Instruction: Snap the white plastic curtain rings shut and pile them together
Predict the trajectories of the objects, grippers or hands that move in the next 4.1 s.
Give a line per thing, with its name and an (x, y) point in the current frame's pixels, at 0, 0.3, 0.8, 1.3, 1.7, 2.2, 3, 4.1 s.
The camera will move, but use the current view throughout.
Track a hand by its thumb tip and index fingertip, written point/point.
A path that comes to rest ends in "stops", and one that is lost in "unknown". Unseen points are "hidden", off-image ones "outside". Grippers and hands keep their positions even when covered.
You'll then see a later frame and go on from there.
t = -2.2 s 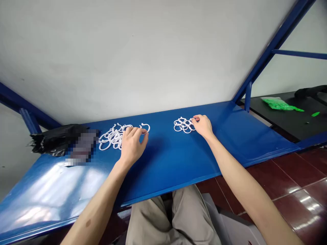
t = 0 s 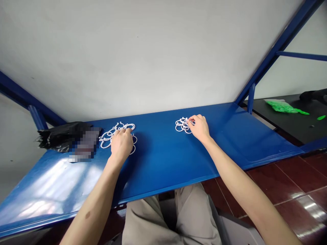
white plastic curtain ring: hidden hidden (142, 129) (164, 137) (167, 130) (166, 134) (163, 144) (192, 123)
white plastic curtain ring: hidden hidden (142, 133) (157, 140) (148, 140) (143, 138) (143, 138) (147, 140)
left hand: (131, 135)/(131, 132) (130, 130)/(130, 128) (144, 129)/(142, 126) (158, 136)/(155, 135) (147, 135)/(148, 132) (160, 136)/(159, 136) (162, 142)/(161, 145) (144, 137)/(143, 139)
right hand: (188, 121)/(189, 122) (187, 122)/(187, 121) (172, 130)/(171, 131) (163, 138)/(166, 140) (168, 130)/(169, 133) (165, 135)/(162, 129) (168, 143)/(159, 141) (190, 118)/(188, 116)

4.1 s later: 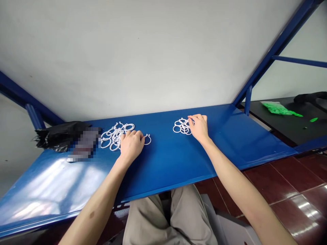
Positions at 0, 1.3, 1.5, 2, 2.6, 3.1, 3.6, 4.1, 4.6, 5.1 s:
white plastic curtain ring: (146, 140) (164, 139) (183, 123) (186, 123) hidden hidden hidden hidden hidden hidden
white plastic curtain ring: (131, 147) (131, 147) (134, 146) (139, 145) (159, 141) (160, 142) (164, 136) (183, 125) hidden hidden
white plastic curtain ring: hidden hidden hidden hidden hidden hidden hidden hidden (158, 133) (163, 139)
white plastic curtain ring: hidden hidden hidden (130, 127) (130, 127) (130, 127) (130, 127) (133, 128) (136, 130) (136, 130)
left hand: (144, 137)/(142, 139) (157, 139)/(158, 137) (136, 140)/(139, 129) (137, 139)/(139, 136) (158, 138)/(158, 132) (160, 137)/(159, 139) (154, 133)/(156, 131) (135, 131)/(134, 131) (158, 139)/(159, 139) (160, 139)/(159, 135)
right hand: (189, 119)/(187, 117) (166, 136)/(161, 134) (183, 121)/(180, 120) (184, 119)/(184, 121) (164, 139)/(163, 139) (164, 139)/(162, 141) (168, 133)/(165, 134) (181, 126)/(180, 127) (170, 131)/(170, 131) (166, 137)/(164, 137)

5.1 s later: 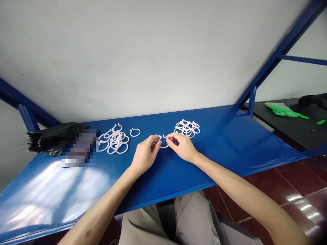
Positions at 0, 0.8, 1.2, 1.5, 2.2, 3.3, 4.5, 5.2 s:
white plastic curtain ring: (164, 142) (185, 127) (187, 132) (187, 131) hidden hidden hidden hidden
white plastic curtain ring: (135, 132) (135, 132) (135, 132) (138, 135) (164, 137) hidden hidden hidden
left hand: (161, 142)/(160, 138) (150, 136)/(150, 132) (139, 137)/(137, 135) (139, 137)/(139, 138) (162, 145)/(164, 145) (137, 138)/(134, 133) (168, 149)/(161, 153) (156, 141)/(154, 142)
right hand: (167, 140)/(165, 140) (184, 126)/(181, 127) (186, 131)/(184, 133) (186, 131)/(184, 131) (168, 139)/(166, 137) unknown

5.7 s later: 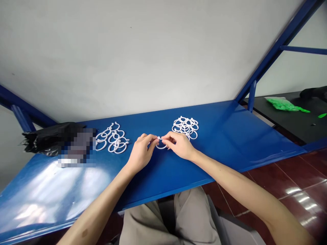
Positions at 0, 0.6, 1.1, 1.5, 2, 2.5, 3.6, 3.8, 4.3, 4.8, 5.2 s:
white plastic curtain ring: (161, 144) (185, 127) (197, 127) (199, 128) (200, 132) stops
white plastic curtain ring: hidden (146, 140) (146, 140) (147, 140) (161, 146) (162, 144) (186, 126) (186, 125) hidden hidden hidden
white plastic curtain ring: hidden hidden hidden hidden hidden hidden hidden hidden (123, 140) (159, 140) (160, 142)
left hand: (158, 140)/(159, 141) (149, 139)/(152, 135) (143, 139)/(143, 137) (143, 138)/(143, 138) (162, 144)/(160, 138) (159, 140)/(160, 142) (129, 137)/(130, 133) (121, 137)/(126, 132) (126, 137)/(125, 139) (153, 138)/(152, 138) (158, 141)/(159, 138)
right hand: (163, 140)/(162, 141) (181, 125)/(178, 126) (197, 126)/(196, 127) (197, 120)/(195, 121) (163, 144)/(161, 144) (164, 142)/(160, 141) (184, 125)/(183, 126) (184, 124)/(183, 126) (181, 125)/(179, 127) (160, 146)/(159, 141) (165, 143)/(158, 135)

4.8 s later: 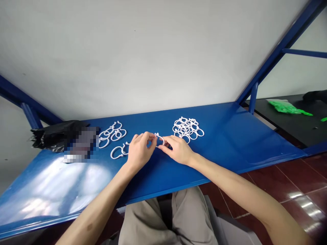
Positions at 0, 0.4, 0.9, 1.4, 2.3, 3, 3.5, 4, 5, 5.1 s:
white plastic curtain ring: (159, 140) (160, 142) (170, 133) (193, 123) hidden hidden hidden hidden hidden hidden
white plastic curtain ring: (126, 149) (126, 149) (128, 148) (130, 147) (159, 149) (164, 140) (161, 143) (183, 124) hidden hidden
white plastic curtain ring: (117, 152) (117, 152) (117, 152) (117, 152) (117, 152) (117, 152) (117, 152) (133, 148) (156, 142) (156, 142)
left hand: (154, 137)/(153, 138) (158, 140)/(160, 138) (151, 138)/(153, 130) (131, 143)/(134, 140) (158, 142)/(157, 147) (162, 141)/(162, 143) (160, 143)/(161, 144) (133, 144)/(140, 135) (152, 140)/(149, 142) (153, 140)/(150, 143)
right hand: (160, 146)/(159, 141) (165, 142)/(158, 135) (174, 131)/(169, 127) (191, 121)/(190, 121) (163, 147)/(158, 147) (166, 137)/(162, 132) (165, 144)/(159, 138) (182, 122)/(179, 120) (164, 140)/(165, 138) (162, 143)/(164, 142)

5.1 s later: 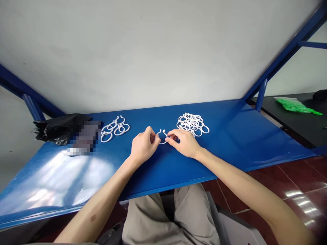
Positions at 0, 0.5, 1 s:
left hand: (157, 136)/(154, 138) (160, 136)/(156, 139) (163, 139)/(162, 143)

